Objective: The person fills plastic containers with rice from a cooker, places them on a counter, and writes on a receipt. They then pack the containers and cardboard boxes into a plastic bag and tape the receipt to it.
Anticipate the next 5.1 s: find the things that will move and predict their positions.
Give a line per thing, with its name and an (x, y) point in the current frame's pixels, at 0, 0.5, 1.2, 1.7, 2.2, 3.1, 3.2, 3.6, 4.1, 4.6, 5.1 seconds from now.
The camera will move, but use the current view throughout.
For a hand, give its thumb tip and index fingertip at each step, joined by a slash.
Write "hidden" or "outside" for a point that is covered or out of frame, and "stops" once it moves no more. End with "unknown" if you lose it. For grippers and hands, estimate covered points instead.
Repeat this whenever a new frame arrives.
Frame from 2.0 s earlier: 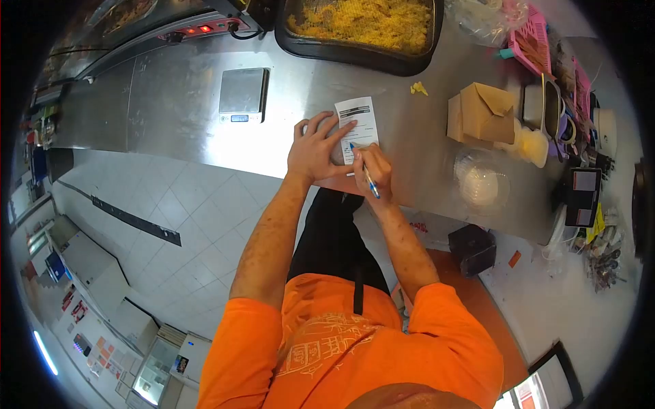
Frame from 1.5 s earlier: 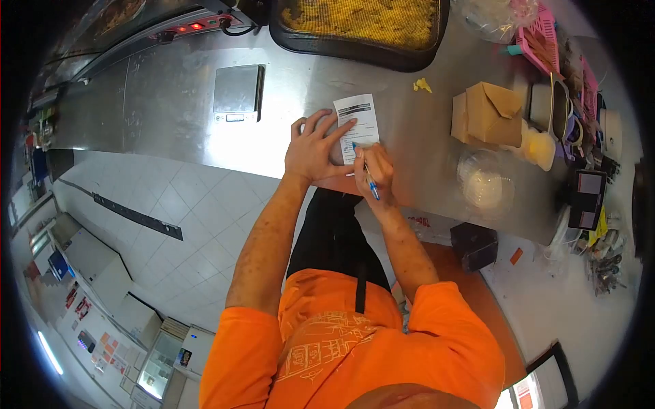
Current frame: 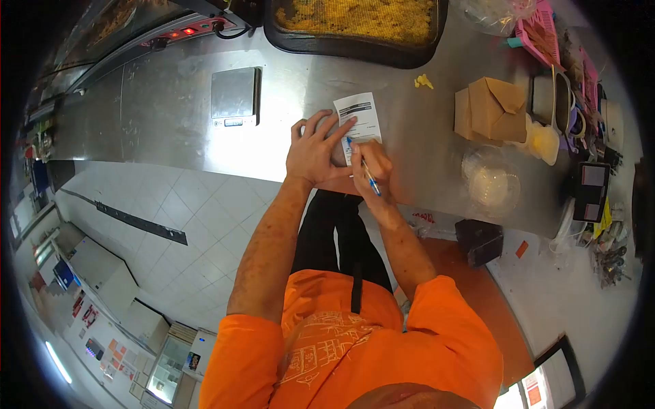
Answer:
blue pen: (365, 170) (375, 169) (377, 189) (383, 187) (408, 183) (366, 143) stops
clear clamshell container of rice: (491, 181) (491, 181) (491, 181) (491, 181) (491, 181) (491, 181) (491, 181) (506, 190) (533, 187) stops
left hand: (355, 166)/(354, 120) (357, 168)/(354, 121) (360, 173)/(354, 120) (360, 177)/(355, 120) (361, 178)/(353, 121) (406, 192)/(397, 148) (442, 196)/(434, 162) (509, 198)/(498, 177) (539, 193)/(514, 172) (535, 186)/(507, 170) (527, 187)/(495, 170)
right hand: (356, 147)/(357, 151) (365, 145)/(364, 147) (370, 167)/(371, 174) (374, 165)/(373, 172) (393, 159)/(393, 171) (528, 235)/(538, 226) (522, 227)/(535, 211) (556, 227)/(550, 217) (557, 257)/(558, 254) (557, 247)/(557, 246) (567, 250)/(567, 249)

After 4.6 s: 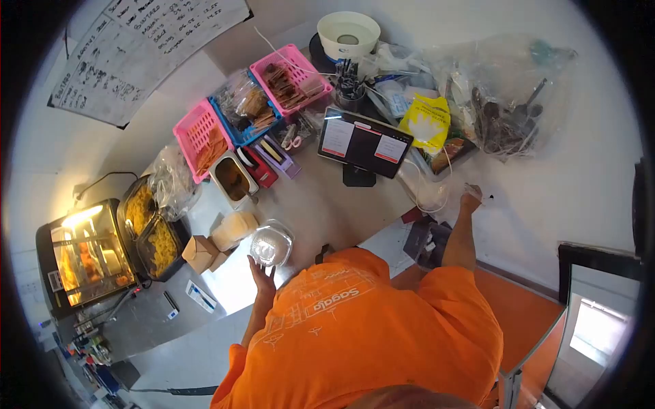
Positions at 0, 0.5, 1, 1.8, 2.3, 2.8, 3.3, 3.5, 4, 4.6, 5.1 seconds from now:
clear plastic carrier bag: (440, 190) (444, 191) (461, 211) (348, 311) (334, 269) (303, 255) (301, 263) (358, 310) (363, 359) (354, 350) (326, 357)
left hand: (247, 257)/(252, 254) (241, 265)/(249, 261) (225, 271)/(224, 262) (291, 283)/(293, 283) (305, 263)/(304, 260) (294, 268)/(295, 266) (310, 287)/(305, 276) (294, 282)/(275, 281) (337, 342)/(344, 342) (321, 350)/(322, 346) (283, 355)/(284, 347)
right hand: (465, 184)/(465, 183) (468, 178)/(469, 176) (513, 204)/(511, 198) (433, 329)/(438, 321) (353, 259)/(351, 242) (397, 92)/(407, 81) (339, 301)/(347, 300) (403, 352)/(408, 355) (380, 391)/(391, 389) (366, 375)/(366, 369) (366, 379)/(360, 374)

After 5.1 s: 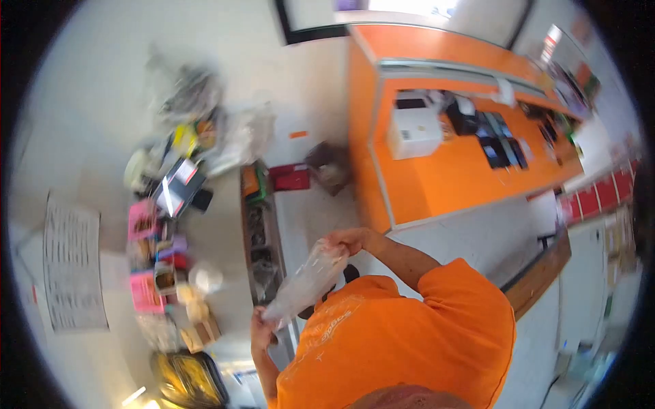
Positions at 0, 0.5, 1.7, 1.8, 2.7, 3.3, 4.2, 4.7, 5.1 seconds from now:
clear plastic carrier bag: (305, 283) (225, 338) (218, 351) (220, 353) (221, 366) (231, 361) (227, 361) (223, 363) (189, 379)
brown cardboard food box: (196, 335) (196, 335) (196, 335) (196, 335) (229, 343) (220, 348) (220, 348) (230, 341) (212, 351)
brown cardboard food box: (210, 328) (210, 328) (210, 328) (210, 328) (210, 328) (205, 348) (262, 342) (257, 348) (236, 363)
left hand: (271, 318)/(263, 311) (229, 355)/(235, 352) (240, 363)/(237, 364) (242, 365)/(239, 366) (243, 376)/(243, 373) (253, 370)/(254, 370) (255, 371)/(259, 370) (238, 383)/(243, 383) (214, 397)/(219, 398)
right hand: (327, 246)/(323, 252) (252, 338)/(239, 339) (190, 279)/(186, 262) (183, 306)/(171, 291) (237, 351)/(220, 346) (208, 359)/(193, 356) (255, 355)/(244, 362) (220, 325)/(220, 320) (184, 339)/(180, 340)

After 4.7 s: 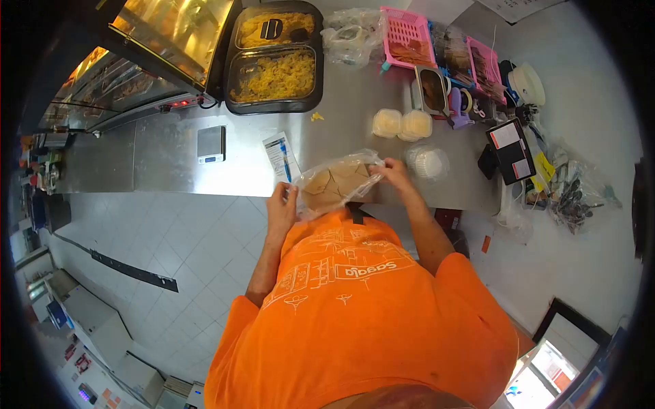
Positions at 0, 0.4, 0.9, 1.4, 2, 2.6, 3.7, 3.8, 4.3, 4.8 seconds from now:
clear plastic carrier bag: (336, 183) (353, 180) (381, 174) (399, 162) (482, 125) (482, 125) (354, 187) (352, 185) stops
brown cardboard food box: (351, 177) (358, 174) (375, 171) (375, 166) (367, 165) stops
brown cardboard food box: (321, 187) (319, 179) (336, 163) stops
small clear plastic packet: hidden hidden hidden hidden (502, 90) (509, 112) (307, 172) hidden hidden hidden
left hand: (295, 187)/(292, 193) (283, 168)/(279, 171) (313, 173)/(321, 155) (323, 139)/(327, 126) (416, 97)/(407, 88) (509, 110)/(498, 99) (309, 179)/(306, 187) (307, 178)/(305, 185) (301, 171)/(303, 171) (307, 176)/(313, 163)
right hand: (374, 167)/(378, 165) (402, 160)/(401, 150) (410, 172)/(409, 164) (433, 153)/(432, 149) (497, 105)/(499, 101) (526, 120)/(524, 116) (310, 184)/(313, 179) (314, 185)/(314, 179) (437, 162)/(455, 156) (432, 161)/(417, 153)

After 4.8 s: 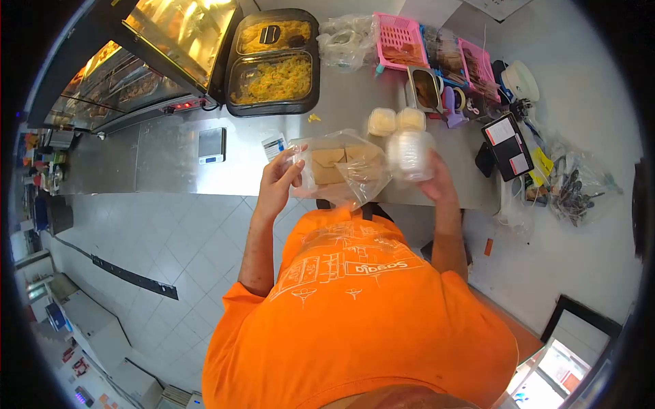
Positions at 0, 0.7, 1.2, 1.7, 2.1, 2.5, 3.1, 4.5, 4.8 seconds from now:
white paper receipt: (275, 148) (275, 148) (275, 148) (275, 148) (275, 148) (275, 148) (275, 148) (267, 124) (374, 154)
clear plastic carrier bag: (340, 169) (357, 170) (349, 168) (345, 169) (342, 169) (345, 171) (347, 170) (359, 155) (373, 154)
clear clamshell container of rice: (410, 155) (366, 161) stops
clear clamshell container of rice: hidden (418, 160) (418, 160) (434, 170) (320, 161) (322, 162) (321, 168) stops
left hand: (301, 162)/(306, 151) (311, 165)/(321, 152) (291, 159)/(300, 146) (291, 161)/(300, 148) (294, 162)/(304, 149) (288, 166)/(297, 151) (281, 148)/(292, 148) (263, 139)/(265, 132) (361, 137)/(367, 135)
right hand: (424, 150)/(411, 144) (347, 168)/(357, 144) (435, 141)/(450, 137) (447, 173)/(438, 169) (338, 168)/(340, 139) (322, 168)/(334, 143) (386, 167)/(405, 157) (411, 138)/(406, 125) (415, 134)/(405, 126)

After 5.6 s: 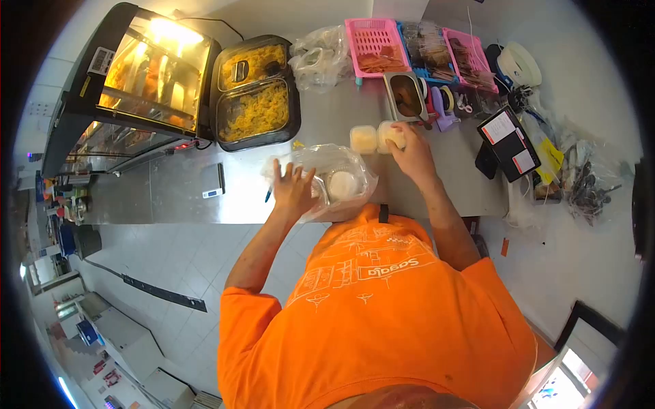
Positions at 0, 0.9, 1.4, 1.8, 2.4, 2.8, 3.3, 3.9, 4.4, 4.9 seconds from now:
clear plastic carrier bag: (327, 182) (315, 200) (310, 199) (308, 197) (308, 201) (317, 198) (317, 198) (320, 193) (318, 193) (312, 195)
small square tub of pale yellow food: (391, 136) (296, 199) (292, 202) (292, 202) (292, 202) (292, 202) (292, 202) (291, 204) (288, 205) (282, 205)
small square tub of pale yellow food: hidden (373, 146) (369, 143) (385, 140) (331, 188) (326, 194) stops
small square tub of pale yellow food: (363, 139) (363, 139) (363, 139) (363, 139) (363, 139) (363, 139) (359, 123) (312, 195) (308, 197) (307, 195)
left hand: (320, 189)/(313, 167) (271, 226)/(273, 223) (266, 221)/(269, 217) (268, 221)/(271, 216) (271, 226)/(275, 220) (272, 225)/(275, 221) (281, 227)/(282, 220) (289, 220)/(285, 192) (290, 221)/(283, 191) (271, 225)/(274, 202)
right hand: (387, 148)/(389, 126) (301, 215)/(286, 189) (356, 150)/(351, 123) (391, 152)/(389, 123) (347, 196)/(334, 170) (363, 147)/(356, 109) (357, 145)/(350, 111) (318, 210)/(296, 183) (314, 209)/(298, 183) (385, 149)/(377, 125)

